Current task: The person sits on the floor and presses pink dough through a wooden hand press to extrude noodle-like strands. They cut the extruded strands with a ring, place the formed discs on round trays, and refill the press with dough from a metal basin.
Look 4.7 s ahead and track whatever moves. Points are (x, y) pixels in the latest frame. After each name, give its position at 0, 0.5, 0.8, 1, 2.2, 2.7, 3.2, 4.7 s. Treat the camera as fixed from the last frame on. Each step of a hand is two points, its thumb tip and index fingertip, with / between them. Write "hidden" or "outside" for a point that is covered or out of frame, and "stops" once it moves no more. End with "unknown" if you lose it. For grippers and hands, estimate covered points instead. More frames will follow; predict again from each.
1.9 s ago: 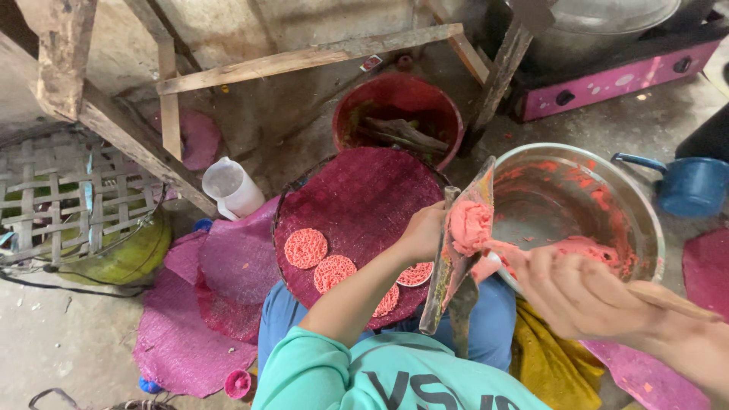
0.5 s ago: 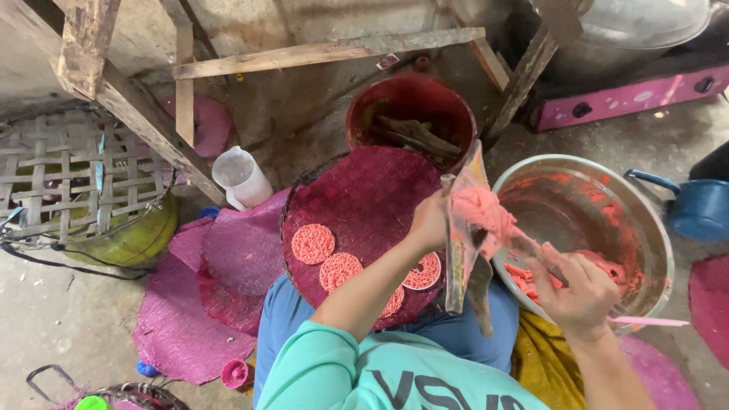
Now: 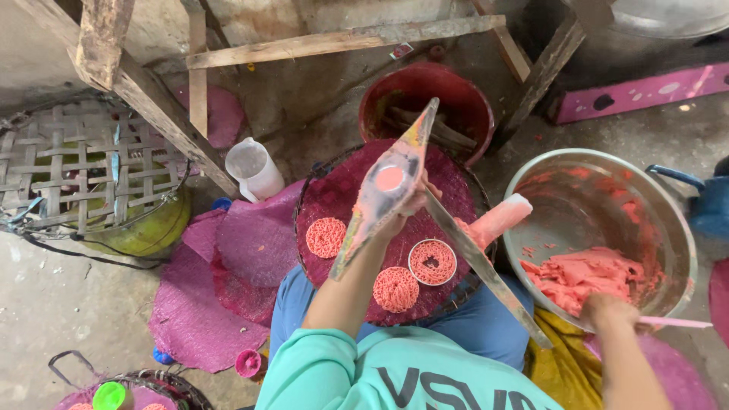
wooden press base with dough barrel: (387, 184) (373, 206) (397, 239) (404, 236) (488, 258) (460, 262) (502, 260) (248, 337)
wooden press plunger: (476, 256) (480, 272) (500, 220) (486, 216) (544, 228) (490, 251) (544, 249) (193, 356)
white plastic ring: (432, 262) (432, 262) (432, 262) (432, 262) (432, 262) (432, 262) (432, 262) (412, 243)
wooden dough spatula: (609, 307) (602, 323) stops
left hand: (415, 195)/(414, 178) (397, 229)/(403, 194) (420, 252)/(420, 217) (414, 249)/(417, 212) (459, 169)/(470, 108) (379, 155)/(407, 160) (396, 161)/(452, 152) (230, 295)/(254, 295)
right hand: (595, 299)/(602, 300) (534, 261)/(470, 287) (503, 266)/(507, 200) (467, 289)/(512, 210) (594, 296)/(524, 280) (545, 306)/(518, 295) (588, 332)/(551, 296) (435, 232)/(440, 231)

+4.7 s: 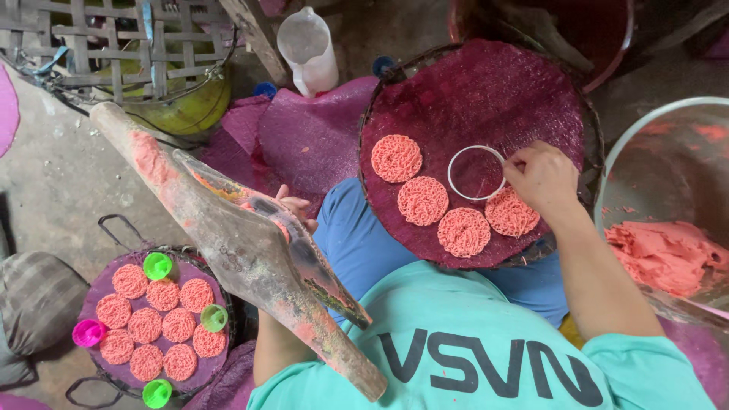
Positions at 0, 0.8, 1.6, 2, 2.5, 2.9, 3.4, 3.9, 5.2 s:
wooden press base with dough barrel: (290, 239) (382, 176) (517, 177) (488, 156) (501, 179) (490, 156) (513, 123) (363, 195) (345, 192)
wooden press plunger: (237, 248) (430, 166) (561, 155) (527, 144) (535, 171) (526, 158) (551, 113) (328, 182) (309, 191)
white plastic ring: (477, 173) (475, 178) (475, 178) (475, 178) (475, 178) (475, 178) (475, 178) (476, 179) (450, 132)
left hand: (274, 193)/(301, 199) (415, 196)/(399, 159) (434, 37)/(497, 8) (400, 19)/outside (427, 47)/(473, 49) (423, 31)/(470, 34) (499, 162)/(505, 97) (339, 165)/(338, 134) (311, 170)/(320, 146)
right hand: (509, 165)/(513, 164) (552, 234)/(475, 193) (612, 187)/(563, 203) (569, 176)/(554, 197) (574, 201)/(554, 227) (561, 195)/(550, 212) (559, 182)/(527, 179) (505, 171)/(511, 170) (476, 121)/(482, 120)

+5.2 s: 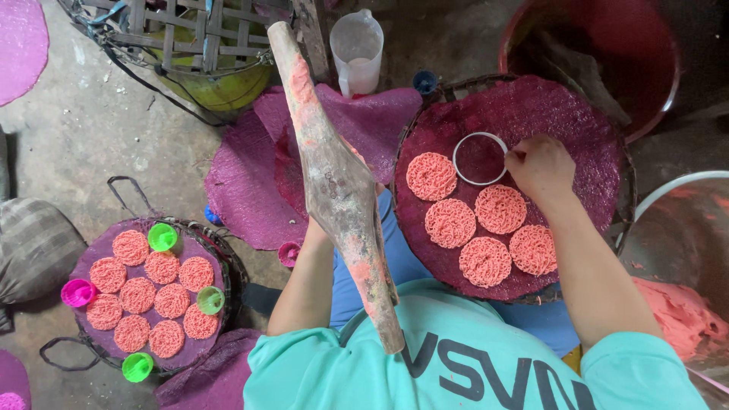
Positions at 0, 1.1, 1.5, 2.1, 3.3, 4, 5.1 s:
wooden press base with dough barrel: (374, 199) (516, 157) (488, 152) (499, 136) (529, 143) (564, 284) (400, 132)
wooden press plunger: (338, 191) (552, 151) (521, 147) (526, 131) (561, 154) (684, 322) hidden
left hand: (345, 172)/(356, 149) (444, 1)/outside (413, 14)/(466, 5) outside/(488, 2) (499, 182)/(516, 128) (525, 276)/(531, 260) (472, 113)/(438, 42)
right hand: (510, 153)/(515, 153) (590, 174)/(561, 203) (566, 168)/(543, 205) (574, 168)/(573, 203) (581, 218)/(545, 242) (656, 314)/(687, 298) unknown

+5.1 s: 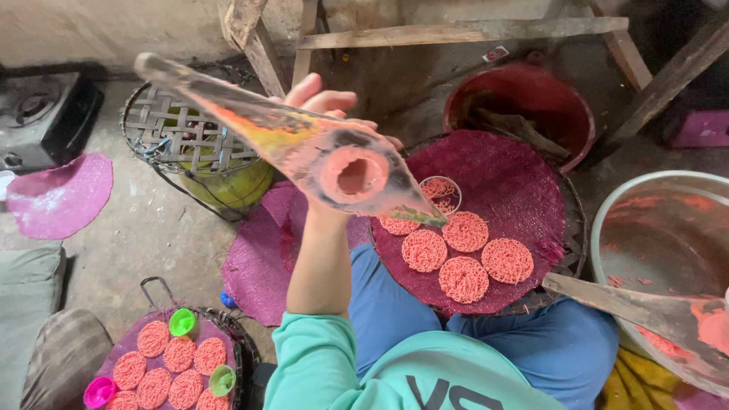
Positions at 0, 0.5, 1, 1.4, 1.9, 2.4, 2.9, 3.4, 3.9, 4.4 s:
wooden press base with dough barrel: (336, 165) (271, 171) (461, 252) (458, 228) (412, 209) (422, 224) (488, 238) (478, 243) (511, 243) (601, 276)
wooden press plunger: hidden hidden hidden (607, 288) (542, 226) (551, 264) (596, 292) (584, 290) (569, 293) (594, 226)
wooden dough spatula: hidden hidden hidden hidden hidden (701, 381) outside (693, 342) (712, 336) outside
left hand: (377, 145)/(345, 110) (333, 116)/(306, 114) (487, 255)/(492, 233) (473, 276)/(480, 251) (423, 230)/(429, 219) (467, 248)/(455, 221) (532, 274)/(522, 244) (529, 278)/(518, 250) (548, 261)/(549, 226) (611, 281)/(625, 250)

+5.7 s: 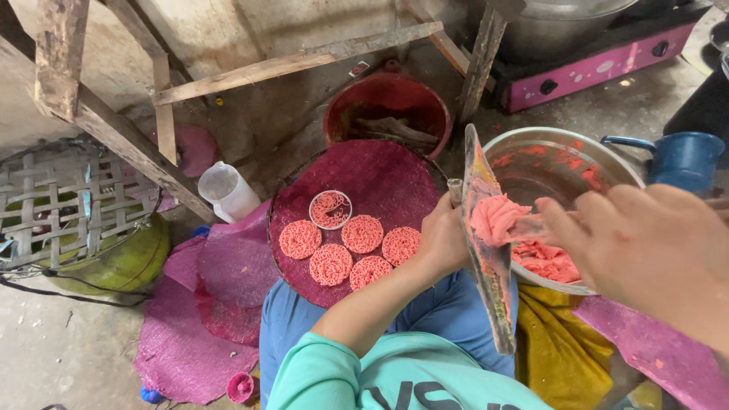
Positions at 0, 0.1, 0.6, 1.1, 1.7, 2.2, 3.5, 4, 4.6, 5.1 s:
wooden press base with dough barrel: (485, 233) (476, 233) (480, 206) (482, 215) (460, 215) (341, 185) (344, 190) (372, 200) (375, 201) (347, 210)
wooden press plunger: (456, 191) (455, 192) (519, 268) (505, 272) (486, 268) (445, 247) (390, 164) (402, 158) (390, 175) (367, 191)
wooden dough spatula: (541, 225) (589, 247) (558, 201) (567, 203) (533, 221) (555, 241) hidden hidden hidden hidden
left hand: (489, 233)/(484, 204) (483, 229)/(478, 206) (488, 208)/(469, 180) (478, 201)/(467, 176) (464, 207)/(453, 188) (389, 197)/(378, 178) (363, 201)/(352, 169) (285, 125)/(307, 85) (264, 135)/(294, 114) (252, 144)/(282, 131)
right hand: (575, 247)/(558, 208) (565, 245)/(543, 218) (581, 223)/(593, 204) (585, 231)/(603, 227) (542, 233)/(558, 223) (552, 247)/(559, 225) (439, 223)/(418, 176) (476, 192)/(443, 202) (455, 198)/(454, 209) (425, 219)/(425, 232)

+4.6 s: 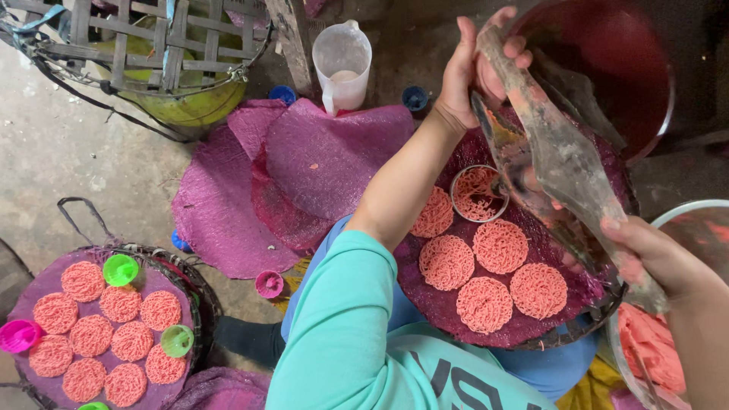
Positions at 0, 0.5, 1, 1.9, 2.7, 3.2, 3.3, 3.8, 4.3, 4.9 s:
wooden press base with dough barrel: (524, 182) (488, 176) (557, 177) (339, 242) (334, 234) (331, 239) (331, 240) (335, 232) (303, 244) (347, 278)
wooden press plunger: (569, 165) (531, 170) (616, 169) (283, 209) (280, 211) (276, 213) (277, 213) (284, 213) (312, 199) (285, 248)
white plastic ring: (480, 194) (480, 194) (480, 194) (485, 187) (451, 144) (457, 140) (458, 140) (443, 144) stops
round woven tray with magenta liner: (513, 228) (513, 228) (513, 228) (513, 228) (513, 228) (513, 228) (513, 228) (513, 223) (493, 194) (519, 207)
left hand: (458, 13)/(521, 2) (434, 18)/(486, 22) (479, 84)/(529, 47) (313, 194)/(312, 171) (318, 189)/(317, 173) (311, 196)/(312, 186) (312, 197)/(314, 187) (314, 198)/(318, 192) (358, 226)/(333, 200) (346, 248)/(339, 230)
right hand: (611, 228)/(589, 231) (566, 237)/(543, 240) (626, 252)/(584, 216) (516, 174)/(525, 175) (484, 128)/(492, 130) (488, 123)/(495, 124) (489, 126)/(496, 126) (589, 200)/(611, 180) (524, 282)/(534, 251) (601, 230)/(610, 213)

